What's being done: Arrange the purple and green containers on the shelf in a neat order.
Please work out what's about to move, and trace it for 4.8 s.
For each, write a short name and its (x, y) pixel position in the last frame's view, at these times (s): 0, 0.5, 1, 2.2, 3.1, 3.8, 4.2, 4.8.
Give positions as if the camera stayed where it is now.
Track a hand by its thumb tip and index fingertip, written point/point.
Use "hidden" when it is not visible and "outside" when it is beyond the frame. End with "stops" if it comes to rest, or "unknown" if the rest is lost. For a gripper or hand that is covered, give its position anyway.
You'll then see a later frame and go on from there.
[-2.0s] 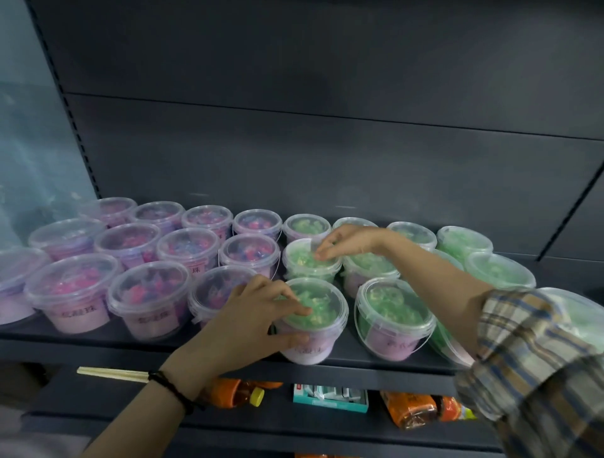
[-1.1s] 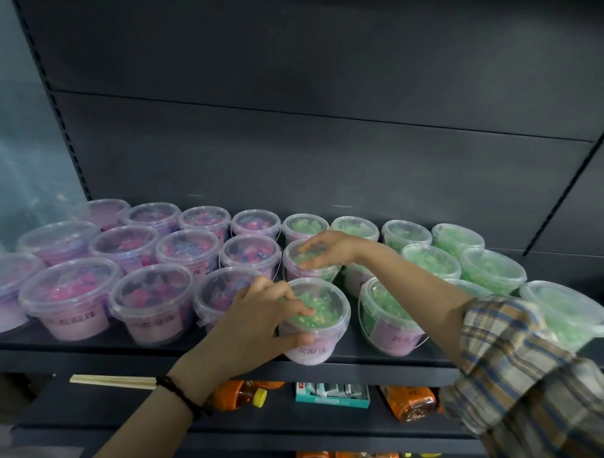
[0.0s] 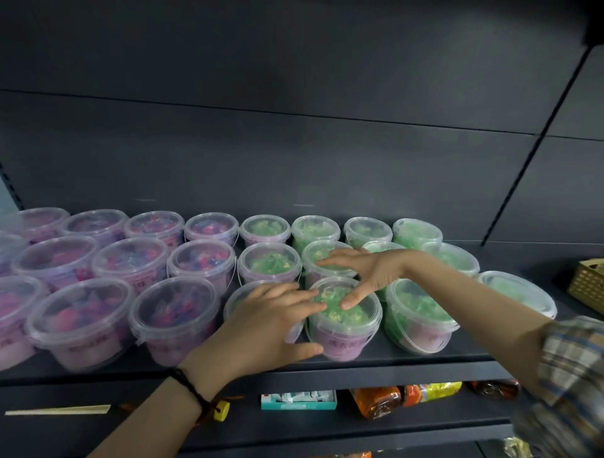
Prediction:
clear tub of green pods: (382, 253) (389, 268) (397, 266) (392, 267) (378, 268) stops
clear tub of green pods: (421, 316) (421, 316) (421, 316) (421, 316) (406, 316) stops
left hand: (324, 345)/(330, 294) (336, 334)/(323, 314) (360, 328)/(335, 291) (360, 325)/(336, 295) (336, 306)/(321, 281) (297, 293)/(282, 262) stops
right hand: (338, 306)/(316, 261) (362, 252)/(360, 241) (394, 273)/(372, 258) (387, 277)/(367, 257) (391, 282)/(363, 258) (308, 239)/(311, 222) (292, 231)/(306, 218) (303, 224)/(326, 229)

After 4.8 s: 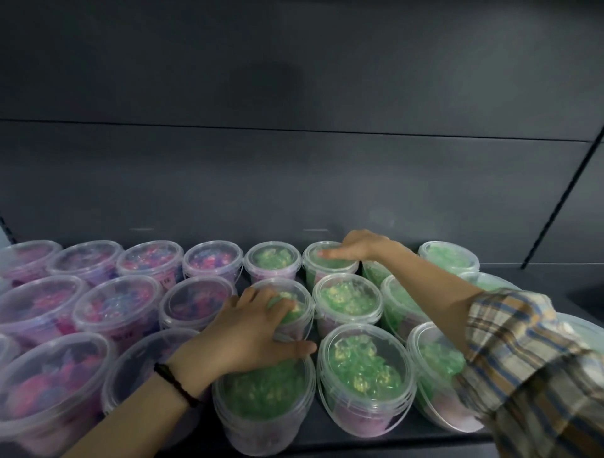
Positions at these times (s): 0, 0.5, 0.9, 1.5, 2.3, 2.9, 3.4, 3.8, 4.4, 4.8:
clear tub of green pods: (380, 266) (386, 260) (385, 260) (392, 259) stops
clear tub of green pods: (491, 287) (491, 287) (491, 287) (491, 287) (491, 287) (491, 287) (491, 287) (491, 287) (500, 307) (485, 308)
left hand: (310, 347)/(294, 305) (367, 370)/(354, 306) (366, 369)/(352, 305) (475, 370)/(449, 320) (485, 371)/(449, 328) (490, 371)/(455, 330) (487, 372)/(452, 328) (484, 369)/(449, 328) (485, 366)/(453, 329) (483, 367)/(458, 332)
right hand: (317, 252)/(343, 254) (376, 270)/(380, 244) (359, 257)/(382, 244) (444, 268)/(444, 246) (449, 269)/(436, 245) (443, 266)/(471, 266) (421, 260)/(441, 239) (452, 265)/(447, 248) (506, 313)/(482, 280) (473, 303)/(487, 276)

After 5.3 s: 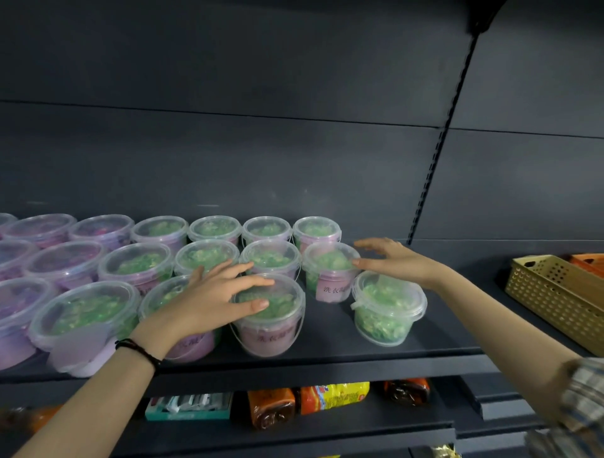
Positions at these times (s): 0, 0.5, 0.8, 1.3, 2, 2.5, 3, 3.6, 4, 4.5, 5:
clear tub of green pods: (268, 315) (268, 315) (268, 315) (268, 315) (268, 315) (268, 315) (268, 315) (256, 313) (250, 313) stops
clear tub of green pods: (387, 308) (387, 308) (387, 311) (344, 311) stops
left hand: (266, 301)/(276, 281) (264, 301)/(274, 282) (263, 301)/(274, 283) (263, 300)/(274, 282) (185, 314)/(183, 284) (168, 328)/(170, 312) (177, 340)/(178, 314) (101, 346)/(75, 321) (64, 336)/(68, 306) (26, 338)/(30, 323) outside
right hand: (351, 262)/(349, 245) (332, 267)/(342, 246) (391, 318)/(373, 278) (344, 347)/(363, 276) (313, 340)/(353, 297) (353, 299)/(367, 276) (348, 255)/(343, 254) (258, 335)/(266, 303) (238, 345)/(243, 308) (150, 351)/(143, 321) (47, 354)/(77, 321)

